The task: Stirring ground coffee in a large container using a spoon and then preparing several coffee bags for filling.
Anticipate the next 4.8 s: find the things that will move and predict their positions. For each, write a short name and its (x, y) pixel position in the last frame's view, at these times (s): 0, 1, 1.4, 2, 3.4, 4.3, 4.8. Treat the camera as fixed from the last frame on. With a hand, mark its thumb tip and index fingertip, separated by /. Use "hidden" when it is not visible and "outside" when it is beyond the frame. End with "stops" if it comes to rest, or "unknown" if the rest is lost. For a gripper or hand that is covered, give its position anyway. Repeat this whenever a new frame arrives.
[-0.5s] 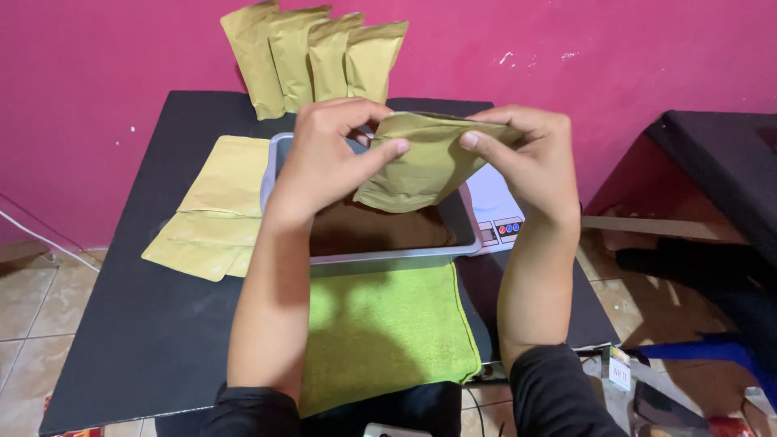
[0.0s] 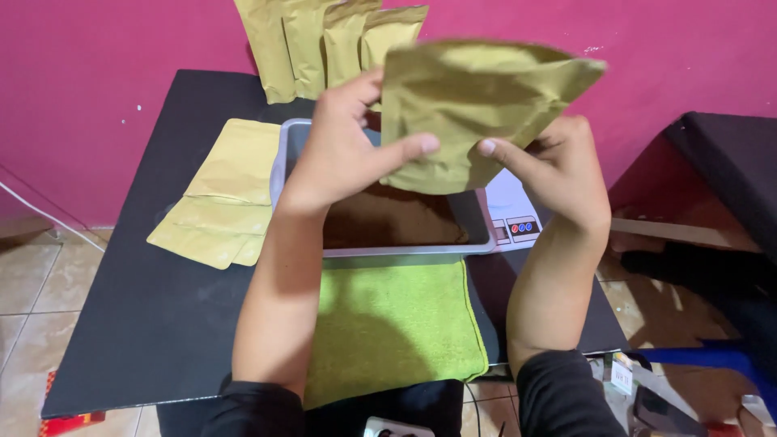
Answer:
yellow kraft paper pouch: (474, 115) (398, 339) (362, 320) (350, 329) (348, 329) (347, 329) (315, 372)
left hand: (439, 138)/(422, 98) (239, 245)/(285, 238) (398, 431)/(386, 363) (420, 419)/(411, 374) (394, 400)/(403, 376) (398, 397)/(410, 381) (355, 426)/(365, 418)
right hand: (480, 145)/(486, 140) (466, 303)/(455, 279) (423, 416)/(427, 363) (416, 402)/(417, 369) (398, 315)/(409, 315) (385, 292)/(405, 331) (440, 390)/(468, 404)

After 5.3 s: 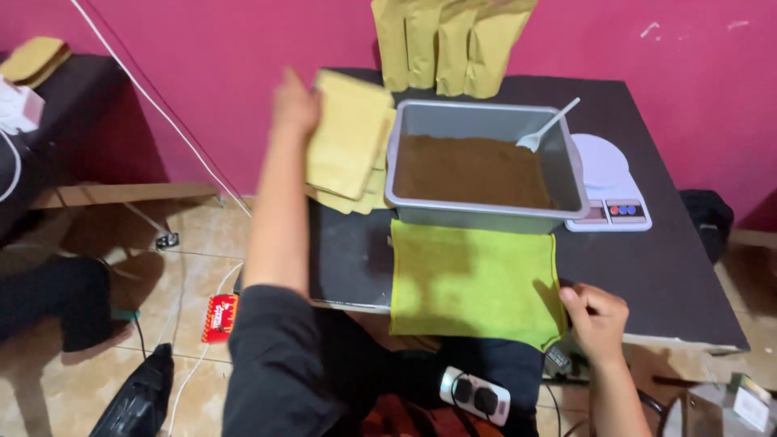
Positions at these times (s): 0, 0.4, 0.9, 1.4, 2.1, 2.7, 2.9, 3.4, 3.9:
yellow kraft paper pouch: (346, 134) (350, 165) (342, 161) stops
left hand: (311, 89)/(301, 81) (359, 134)/(333, 123) (387, 139)/(392, 127) (425, 208)/(436, 199) (427, 199)/(434, 201) (425, 198)/(433, 200) (418, 208)/(432, 199) (424, 205)/(435, 200) (454, 201)/(452, 194)
right hand: (568, 290)/(590, 323) (575, 290)/(596, 322) (615, 265)/(615, 252) (550, 136)/(554, 136) (571, 130)/(570, 131) (502, 163)/(505, 165) (522, 135)/(525, 136) (553, 98)/(552, 94) (639, 101)/(630, 98)

